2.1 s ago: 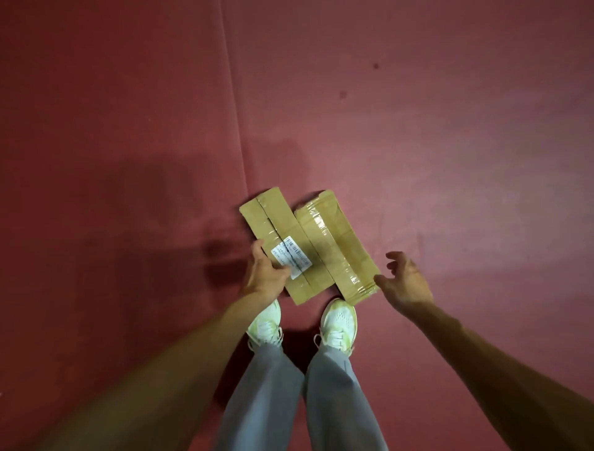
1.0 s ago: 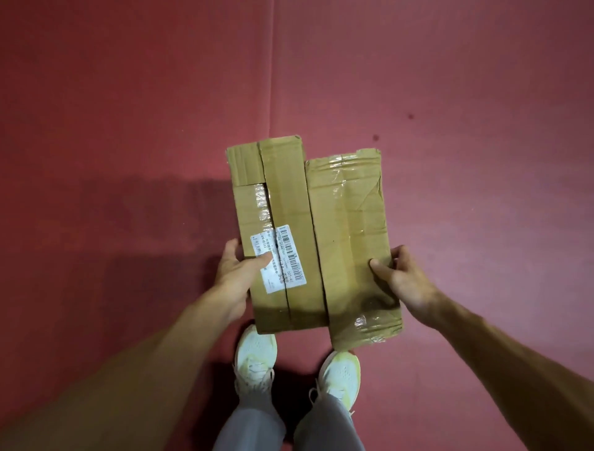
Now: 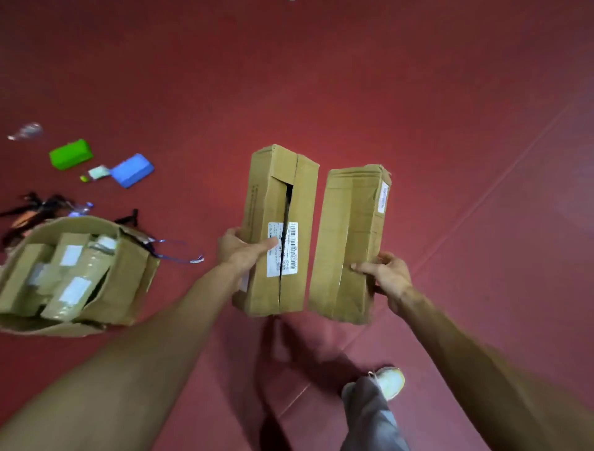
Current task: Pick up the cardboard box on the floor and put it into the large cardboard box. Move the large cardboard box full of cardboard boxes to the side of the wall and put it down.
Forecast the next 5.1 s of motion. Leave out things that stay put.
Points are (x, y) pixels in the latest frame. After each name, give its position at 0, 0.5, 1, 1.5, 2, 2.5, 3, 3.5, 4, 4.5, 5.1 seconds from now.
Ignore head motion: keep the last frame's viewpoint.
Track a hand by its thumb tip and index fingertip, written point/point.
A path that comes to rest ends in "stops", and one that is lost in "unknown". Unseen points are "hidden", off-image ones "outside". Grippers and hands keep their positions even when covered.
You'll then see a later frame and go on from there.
small cardboard box with shipping label: (277, 231) outside outside outside (24, 265) (36, 265) stops
small taped cardboard box: (350, 244) (125, 260) (65, 248) (49, 255) (66, 261) stops
large open cardboard box: (76, 275) (76, 275) (76, 275) (76, 275) (76, 275) (76, 275) (76, 275) (76, 275) (60, 272) outside outside
left hand: (278, 237)/(251, 231) outside outside outside outside outside outside outside (4, 271)/(10, 277) outside outside
right hand: (350, 266)/(368, 253) (49, 311)/(93, 284) outside outside outside/(11, 254) outside outside (48, 279)/(66, 277) (109, 266)/(118, 270) (22, 232)/(35, 233) outside

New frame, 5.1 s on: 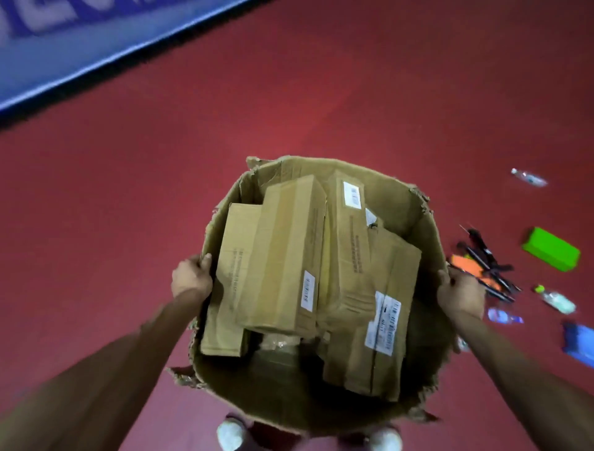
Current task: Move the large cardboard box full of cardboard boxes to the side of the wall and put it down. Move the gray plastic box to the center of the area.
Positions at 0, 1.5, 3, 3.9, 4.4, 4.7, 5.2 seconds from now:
large open cardboard box: (317, 296) outside outside outside outside stops
left hand: (205, 253)/(203, 262) outside outside outside outside outside outside
right hand: (441, 276)/(443, 283) outside outside outside outside outside outside

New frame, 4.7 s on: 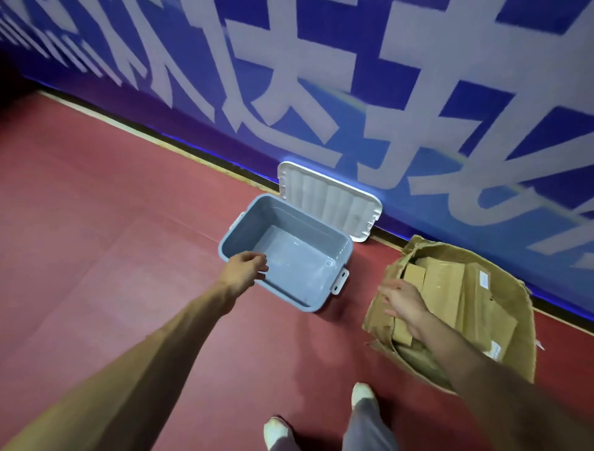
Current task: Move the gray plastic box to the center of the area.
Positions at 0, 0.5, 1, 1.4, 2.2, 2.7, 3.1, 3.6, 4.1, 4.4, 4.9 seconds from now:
gray plastic box: (286, 252) (286, 252) (286, 252) (289, 248) (208, 225) outside hidden hidden hidden hidden hidden
left hand: (261, 261)/(268, 258) (216, 216)/(222, 219) (224, 229)/(222, 229) (230, 239)/(224, 241) (125, 264)/(122, 275) outside unknown
right hand: (379, 288)/(380, 283) (323, 247)/(322, 244) (301, 276)/(305, 282) (312, 295)/(326, 304) (278, 225)/(287, 222) (100, 295)/(109, 282) outside unknown

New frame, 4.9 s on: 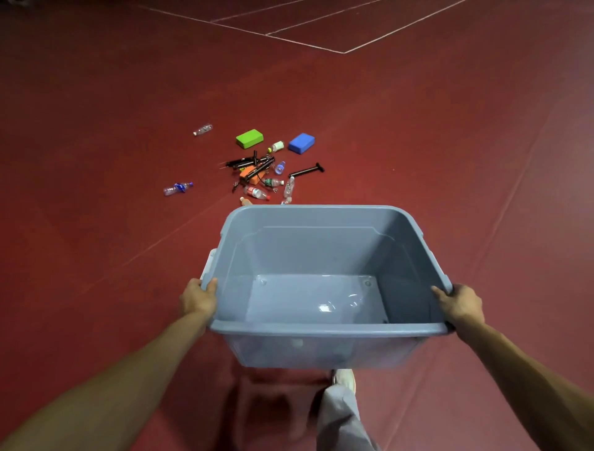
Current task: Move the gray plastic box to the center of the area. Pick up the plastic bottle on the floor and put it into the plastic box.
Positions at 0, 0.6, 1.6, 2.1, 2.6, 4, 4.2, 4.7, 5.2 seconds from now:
gray plastic box: (327, 281) (319, 180) (306, 209) (307, 215) stops
left hand: (213, 279)/(206, 288) (258, 190)/(257, 201) (272, 226)/(270, 233) (282, 206)/(282, 207) (258, 158)/(260, 157) (241, 130)/(242, 131) (247, 149)/(249, 151) (255, 201)/(257, 201) (252, 202)/(260, 201)
right hand: (432, 289)/(439, 296) (378, 166)/(386, 172) (340, 201)/(346, 201) (336, 192)/(337, 192) (294, 157)/(294, 158) (262, 144)/(266, 148) (263, 162)/(268, 166) (273, 201)/(283, 204) (273, 206)/(283, 210)

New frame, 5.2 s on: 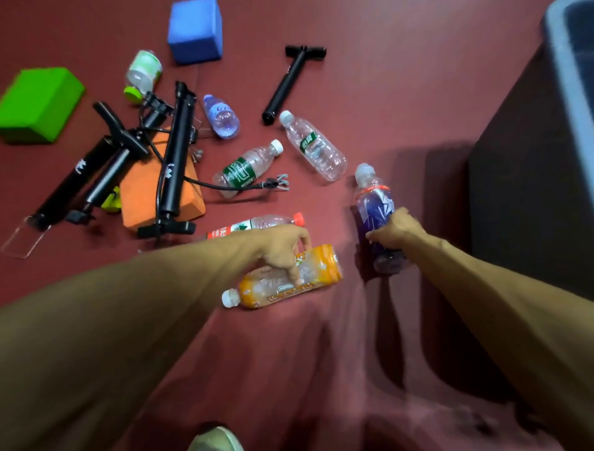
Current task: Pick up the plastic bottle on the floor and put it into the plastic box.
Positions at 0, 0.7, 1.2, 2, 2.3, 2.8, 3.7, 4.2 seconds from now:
orange-label plastic bottle: (283, 278) (590, 55) outside hidden hidden hidden (528, 216) (528, 216)
dark-blue-label sports bottle: (379, 221) outside outside hidden hidden hidden outside outside
red-label plastic bottle: (252, 226) (252, 226) (252, 226) (252, 226) (252, 226) (257, 238) (427, 58) outside
tall clear bottle with green label: (314, 146) (314, 146) (314, 146) (314, 146) (314, 146) (312, 144) outside outside
left hand: (301, 287)/(307, 253) outside/(590, 6) outside (317, 153)/(316, 138) (277, 240)/(263, 206) (257, 255)/(255, 223) (460, 22)/(416, 68) outside
right hand: (363, 235)/(395, 220) outside outside (393, 85)/(406, 72) (327, 152)/(360, 139) (313, 165)/(339, 158) (555, 42)/(554, 35) outside

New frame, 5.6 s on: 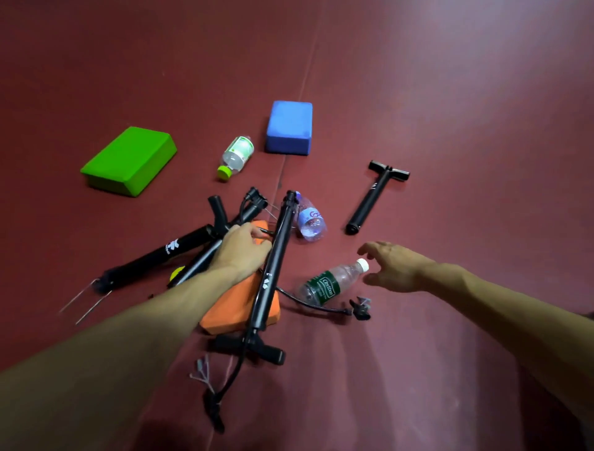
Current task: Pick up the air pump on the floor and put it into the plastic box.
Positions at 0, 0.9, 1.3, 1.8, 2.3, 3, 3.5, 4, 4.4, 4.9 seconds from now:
short clear bottle with green label: (331, 283) (350, 298) (480, 318) outside outside outside outside hidden hidden hidden
black air pump with hose: (274, 265) (289, 272) (392, 271) outside outside outside outside hidden hidden hidden
left hand: (266, 244)/(263, 239) (295, 285)/(274, 269) (405, 299)/(374, 278) outside outside outside outside (148, 136)/(159, 146) (138, 216)/(145, 216) (188, 257)/(186, 250)
right hand: (363, 277)/(359, 250) (350, 317)/(356, 288) (471, 305)/(478, 288) outside outside outside outside (344, 186)/(340, 190) (231, 236)/(237, 239) (196, 257)/(211, 266)

